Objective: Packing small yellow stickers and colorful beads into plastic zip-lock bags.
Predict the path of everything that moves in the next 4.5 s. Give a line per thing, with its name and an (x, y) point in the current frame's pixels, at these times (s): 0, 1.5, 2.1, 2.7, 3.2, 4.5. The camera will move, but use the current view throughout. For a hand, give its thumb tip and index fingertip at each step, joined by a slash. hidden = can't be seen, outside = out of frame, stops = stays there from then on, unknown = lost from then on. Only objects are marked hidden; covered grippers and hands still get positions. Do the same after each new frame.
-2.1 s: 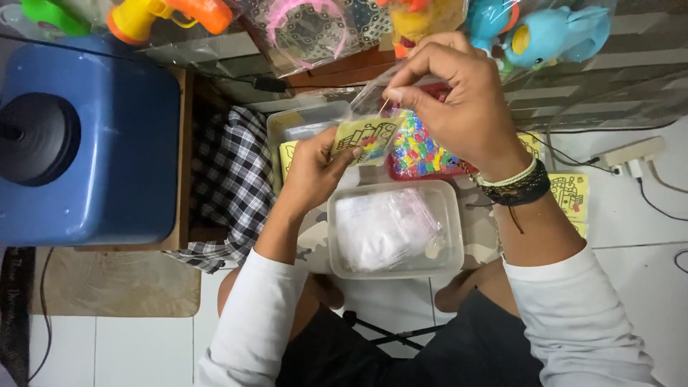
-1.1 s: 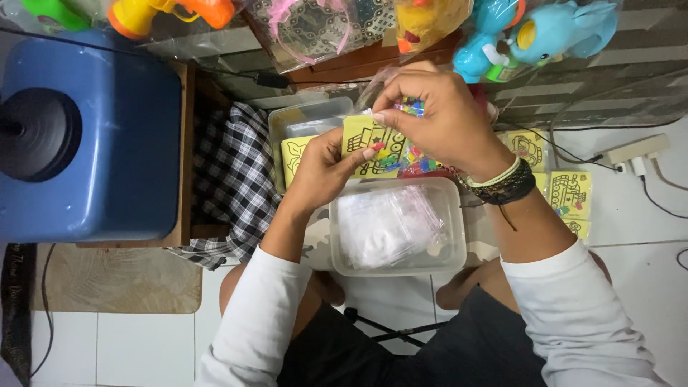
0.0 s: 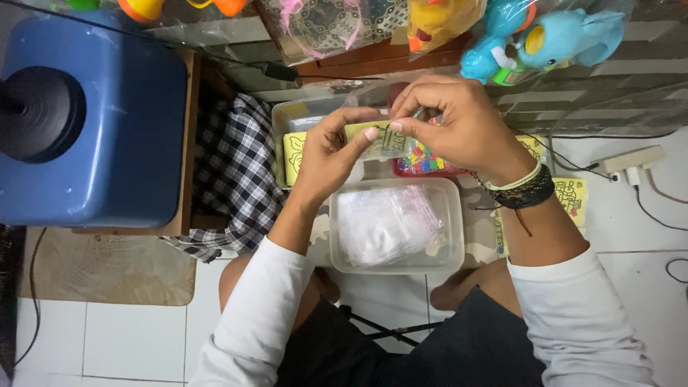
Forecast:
zip-lock bag with yellow tank sticker and beads: (376, 140) (384, 139) (386, 145) (392, 143) (387, 135) (616, 141)
left hand: (374, 134)/(375, 115) (371, 133)/(373, 111) (373, 134)/(372, 124) (372, 140)/(370, 130) (365, 130)/(358, 127) (378, 210)/(383, 190)
right hand: (395, 129)/(401, 126) (417, 125)/(449, 51) (416, 132)/(414, 128) (416, 128)/(416, 119) (409, 135)/(412, 126) (654, 149)/(662, 144)

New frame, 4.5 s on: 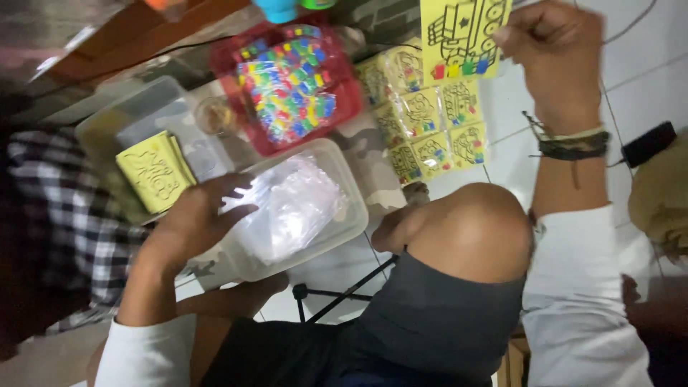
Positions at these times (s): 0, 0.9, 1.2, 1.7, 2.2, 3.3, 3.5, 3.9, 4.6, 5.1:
zip-lock bag with yellow tank sticker and beads: (464, 38) (454, 92) (458, 102) stops
clear zip-lock bag: hidden hidden hidden hidden hidden (258, 174) (260, 191) (245, 184) (240, 226) (260, 200)
left hand: (249, 213)/(249, 186) (265, 218)/(264, 194) (266, 217)/(265, 193) (269, 216)/(267, 192) (280, 221)/(265, 194) (248, 192)/(244, 181) (246, 202)/(255, 190) (235, 191)/(234, 186) (242, 205)/(243, 186) (252, 202)/(261, 187)
right hand: (499, 37)/(503, 29) (433, 106)/(434, 108) (409, 126)/(411, 115) (391, 158)/(385, 138) (395, 134)/(395, 118) (279, 172)/(272, 167) (258, 162)/(251, 160) (246, 153)/(241, 147) (249, 215)/(249, 213) (261, 198)/(258, 189)

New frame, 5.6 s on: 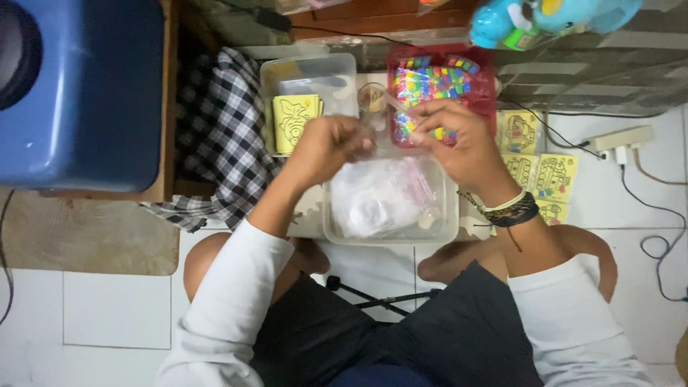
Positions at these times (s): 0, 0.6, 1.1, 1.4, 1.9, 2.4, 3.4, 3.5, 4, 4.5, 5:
clear zip-lock bag: (385, 120) (283, 64) (276, 52) (272, 53) (274, 54) (271, 47) (387, 108) (390, 113) (384, 121) (398, 124) (400, 123)
yellow fish sticker: (294, 120) (294, 120) (294, 120) (294, 120) (294, 120) (298, 126) (474, 40) (466, 43) (425, 81) (410, 106) (395, 138)
left hand: (368, 144)/(373, 139) (271, 92)/(273, 80) (264, 87)/(270, 77) (261, 83)/(266, 74) (266, 84)/(272, 77) (262, 81)/(266, 69) (384, 127)/(392, 123) (387, 130)/(396, 127) (384, 132)/(385, 131) (399, 135)/(394, 132) (406, 131)/(399, 128)
right hand: (408, 140)/(414, 137) (299, 118)/(298, 107) (287, 117)/(301, 98) (290, 122)/(298, 102) (297, 107)/(305, 104) (321, 101)/(322, 98) (510, 59)/(531, 61) (501, 60)/(523, 63) (461, 82)/(466, 43) (443, 88)/(448, 81) (420, 125)/(421, 111)

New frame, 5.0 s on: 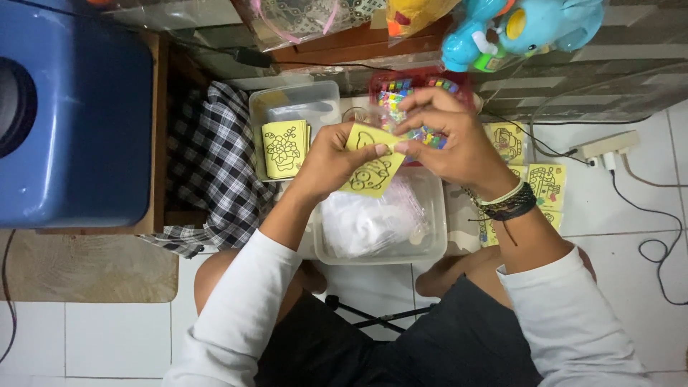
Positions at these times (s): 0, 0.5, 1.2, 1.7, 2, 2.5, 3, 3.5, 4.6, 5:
clear zip-lock bag: (378, 145) (384, 136) (381, 133) (359, 114) (356, 109) (360, 109) (372, 122) (371, 120) (365, 112) (318, 82)
yellow fish sticker: (373, 160) (379, 153) (377, 150) (358, 140) (353, 137) (352, 138) (375, 142) (367, 143) (357, 140) (303, 108)
strip of colorful beads: hidden hidden hidden hidden hidden (460, 62) (401, 96) (378, 107) (369, 136) (328, 106)
left hand: (385, 152)/(380, 149) (373, 160)/(377, 150) (360, 158)/(365, 150) (347, 145)/(350, 134) (345, 142)/(346, 133) (347, 143)/(350, 130) (359, 148)/(363, 138) (362, 149)/(363, 140) (356, 143)/(362, 124) (316, 115)/(316, 103)
right hand: (396, 147)/(396, 134) (406, 137)/(407, 125) (415, 123)/(414, 119) (435, 140)/(432, 134) (434, 149)/(431, 139) (467, 64)/(470, 53) (412, 96)/(414, 83) (396, 104)/(383, 88) (388, 108)/(386, 104) (384, 98)/(380, 93)

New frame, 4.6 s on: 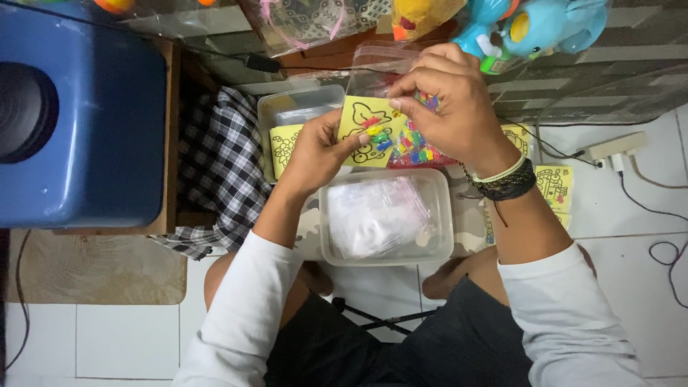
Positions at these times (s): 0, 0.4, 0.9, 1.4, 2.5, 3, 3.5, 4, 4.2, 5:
clear zip-lock bag: (374, 110) (328, 81) (315, 74) (316, 73) (315, 76) (357, 100) (386, 115) stops
yellow fish sticker: (371, 132) (329, 103) (316, 101) (317, 103) (316, 103) (352, 122) (379, 133) stops
strip of colorful beads: (377, 134) (337, 105) (326, 103) (326, 105) (326, 105) (358, 124) (382, 139) (387, 140) stops
wooden toothpick: hidden hidden hidden hidden (364, 113) (427, 44) (405, 84) (394, 103) hidden hidden
left hand: (365, 141)/(371, 122) (326, 113)/(325, 101) (320, 110)/(315, 99) (318, 108)/(316, 100) (320, 107)/(316, 98) (345, 129)/(349, 116) (371, 141)/(378, 129) (378, 143)/(381, 132) (378, 139)/(380, 131) (378, 136)/(382, 132)
right hand: (397, 106)/(395, 101) (392, 97)/(388, 93) (371, 115)/(375, 119) (365, 125)/(366, 121) (373, 107)/(371, 104) (462, 30)/(486, 25) (424, 72)/(429, 69) (403, 93)/(408, 90) (396, 99)/(399, 94) (402, 114)/(397, 102)

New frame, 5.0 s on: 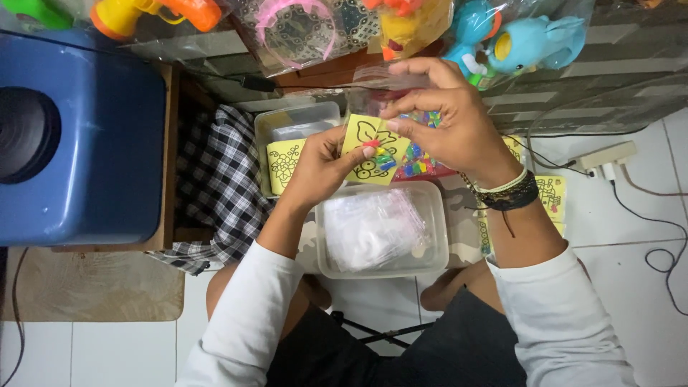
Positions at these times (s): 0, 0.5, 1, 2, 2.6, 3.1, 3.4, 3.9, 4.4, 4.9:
clear zip-lock bag: (378, 129) (379, 128) (376, 144) (384, 132) (388, 135) (377, 127) (380, 134) (381, 140) (380, 149) (385, 151)
strip of colorful beads: (381, 155) (382, 153) hidden hidden hidden (389, 164) (392, 166) (395, 166) stops
left hand: (371, 151)/(375, 147) (373, 152)/(376, 145) (369, 137)/(375, 129) (353, 125)/(349, 105) (374, 149)/(384, 133) (366, 138)/(370, 121) (368, 140)/(372, 124) (367, 140)/(371, 126) (369, 143)/(369, 134) (368, 143)/(363, 136)
right hand: (392, 130)/(387, 120) (393, 118)/(385, 115) (383, 136)/(387, 135) (414, 131)/(410, 142) (421, 123)/(421, 142) (402, 140)/(403, 115) (406, 140)/(402, 123) (410, 138)/(406, 126) (410, 138)/(405, 131) (410, 136)/(412, 136)

